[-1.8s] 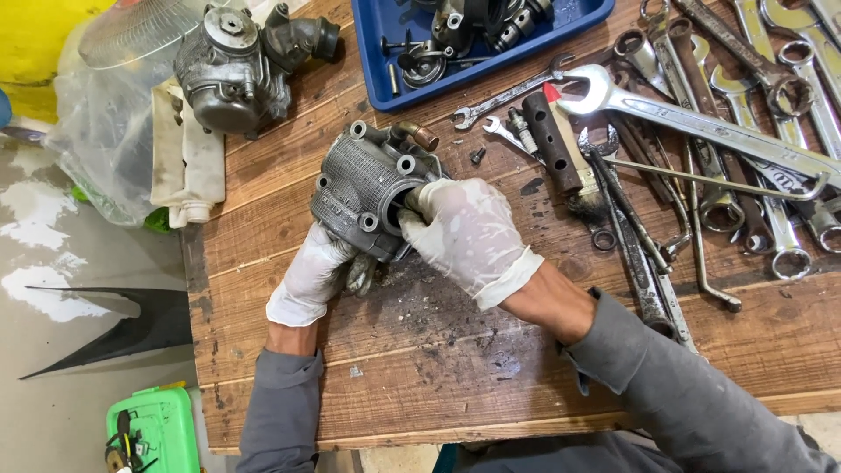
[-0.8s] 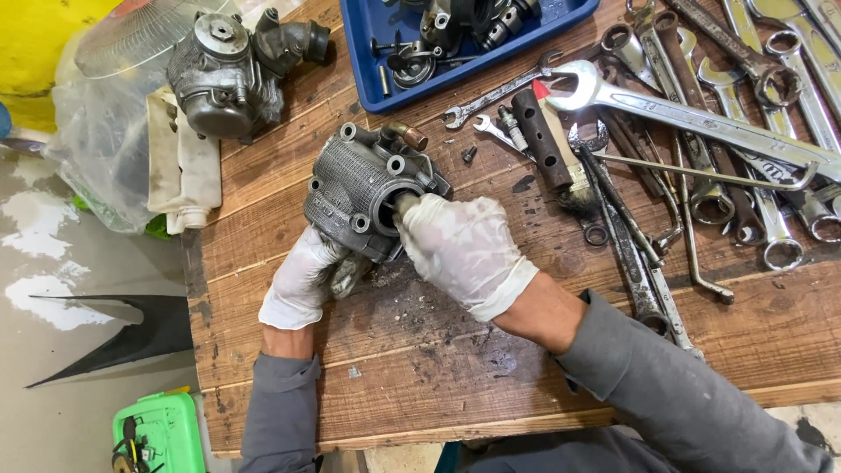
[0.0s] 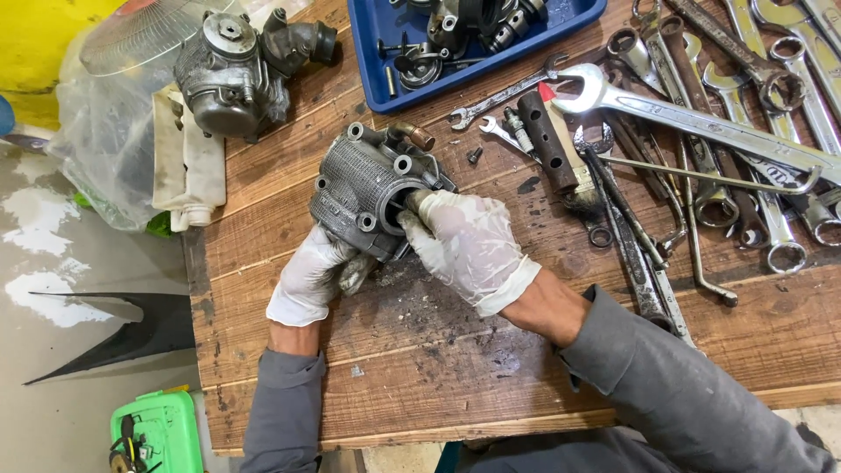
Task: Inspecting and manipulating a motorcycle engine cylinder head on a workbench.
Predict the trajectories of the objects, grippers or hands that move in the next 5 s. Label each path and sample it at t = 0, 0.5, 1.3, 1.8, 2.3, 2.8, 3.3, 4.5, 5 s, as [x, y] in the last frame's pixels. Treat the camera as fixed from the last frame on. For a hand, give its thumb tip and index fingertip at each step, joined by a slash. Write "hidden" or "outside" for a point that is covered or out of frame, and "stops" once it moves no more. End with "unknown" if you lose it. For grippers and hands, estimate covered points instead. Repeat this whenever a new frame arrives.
grey metal engine cylinder head: [374, 192] [375, 191] [377, 191] [375, 189] [380, 195] [379, 195] [382, 196] [375, 210] [373, 211]
left hand: [365, 243]/[370, 231] [380, 235]/[381, 237] [375, 245]/[376, 234] [380, 236]/[381, 230] [386, 239]/[387, 241] [381, 232]/[389, 236] [376, 239]/[391, 247] [369, 255]/[372, 235] [364, 267]/[371, 249]
right hand: [395, 229]/[414, 201] [399, 227]/[417, 211] [414, 215]/[413, 206] [404, 232]/[410, 203] [406, 220]/[413, 200] [408, 219]/[413, 203] [404, 212]/[407, 198] [398, 243]/[411, 230] [394, 243]/[410, 233]

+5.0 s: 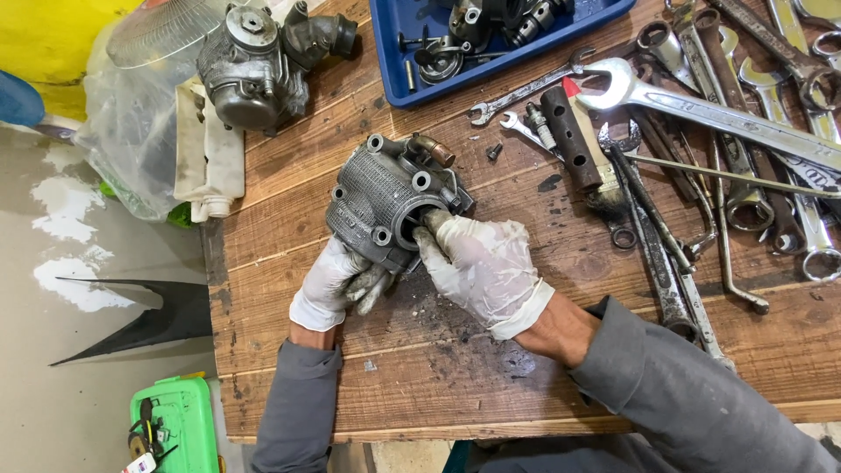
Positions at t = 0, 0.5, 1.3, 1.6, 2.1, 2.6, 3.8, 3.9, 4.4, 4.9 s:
left hand: [381, 262]/[388, 243] [381, 256]/[391, 251] [386, 247]/[394, 249] [386, 243]/[396, 249] [385, 240]/[393, 245] [384, 252]/[396, 256] [380, 253]/[384, 237] [383, 245]/[388, 246] [388, 244]/[395, 250] [391, 237]/[393, 253]

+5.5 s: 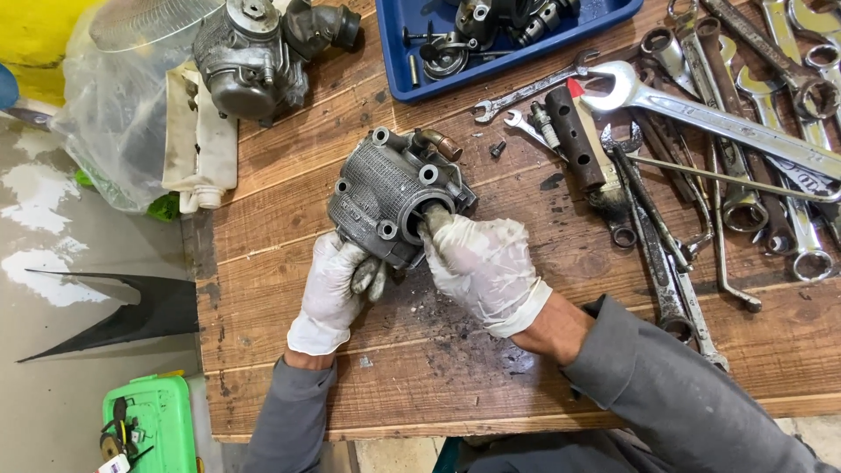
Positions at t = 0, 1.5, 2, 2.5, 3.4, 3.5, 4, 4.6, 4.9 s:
left hand: [384, 239]/[385, 251] [395, 232]/[397, 239] [394, 233]/[397, 252] [379, 238]/[384, 251] [382, 219]/[380, 235] [396, 225]/[397, 246] [388, 226]/[389, 255] [379, 236]/[379, 258] [375, 237]/[372, 259]
right hand: [426, 239]/[432, 241] [424, 226]/[428, 208] [421, 232]/[433, 216] [414, 230]/[433, 234] [412, 234]/[428, 223] [405, 232]/[430, 220] [417, 233]/[423, 216] [418, 234]/[422, 220] [421, 235]/[429, 225]

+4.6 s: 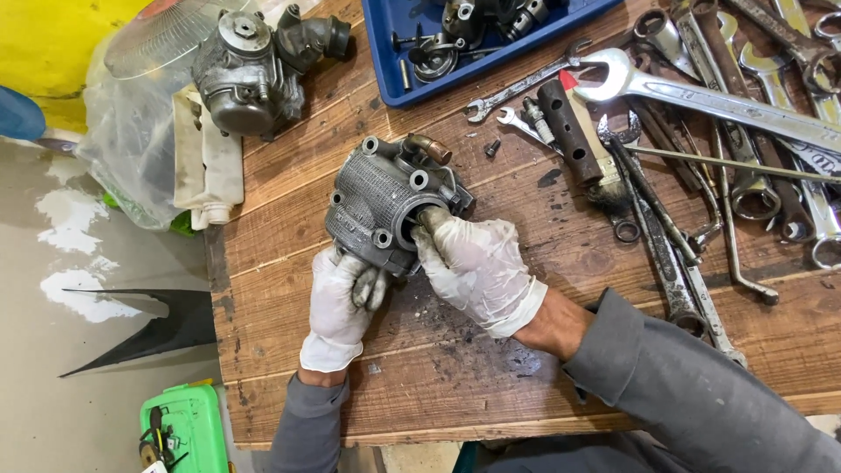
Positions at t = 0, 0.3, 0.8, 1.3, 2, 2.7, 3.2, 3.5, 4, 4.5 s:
left hand: [377, 244]/[378, 266] [371, 246]/[369, 267] [378, 246]/[384, 257] [395, 237]/[400, 252] [387, 244]/[395, 261] [383, 253]/[391, 253] [392, 248]/[394, 250] stops
right hand: [416, 239]/[420, 226] [417, 240]/[426, 230] [402, 232]/[427, 228] [394, 251]/[425, 236] [410, 235]/[417, 223] [408, 245]/[418, 226] [405, 252]/[424, 236] [415, 240]/[432, 234] stops

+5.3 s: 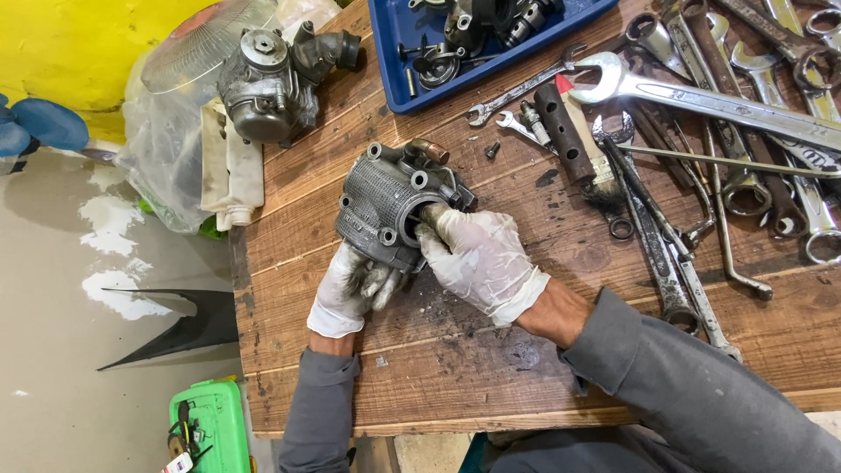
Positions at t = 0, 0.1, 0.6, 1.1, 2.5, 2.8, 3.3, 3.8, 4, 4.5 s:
grey metal engine cylinder head: [398, 208] [399, 208] [403, 212] [409, 207] [404, 210] [393, 210] [392, 207] [395, 204] [409, 217] [420, 232]
left hand: [388, 244]/[400, 240] [374, 254]/[392, 237] [386, 234]/[412, 251] [401, 237]/[430, 227] [388, 233]/[422, 243] [364, 230]/[395, 245] [477, 314]/[475, 271] [522, 249]/[542, 212] [426, 247]/[409, 146] [430, 248]/[460, 113]
right hand: [415, 235]/[428, 225] [412, 235]/[425, 226] [427, 223]/[425, 214] [438, 213]/[445, 195] [437, 218]/[443, 194] [419, 229]/[430, 210] [430, 217]/[437, 208] [422, 230]/[416, 203] [433, 224]/[424, 174] [445, 225]/[429, 209]

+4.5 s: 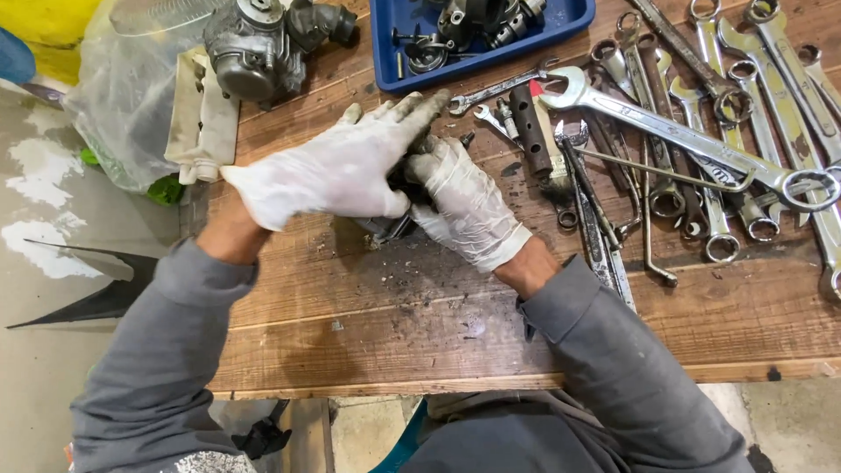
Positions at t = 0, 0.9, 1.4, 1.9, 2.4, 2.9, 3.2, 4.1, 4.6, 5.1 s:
grey metal engine cylinder head: [392, 194] [362, 184] [339, 232] [316, 254] [293, 275] [305, 271] [306, 269] [300, 283] [324, 271] [336, 284]
left hand: [399, 210]/[441, 91] [333, 143]/[319, 108] [317, 265]/[288, 194] [323, 304]/[256, 253] [216, 248]/[259, 223] [308, 308]/[251, 268] [318, 309]/[263, 257] [292, 305]/[301, 279] [305, 310]/[302, 298] [314, 333]/[310, 317]
right hand: [415, 192]/[403, 174] [375, 157]/[363, 107] [346, 206]/[316, 184] [317, 285]/[300, 284] [239, 311]/[278, 303] [280, 271]/[276, 284] [261, 283]/[256, 276] [283, 279]/[267, 248] [406, 333]/[411, 290] [353, 359]/[379, 354]

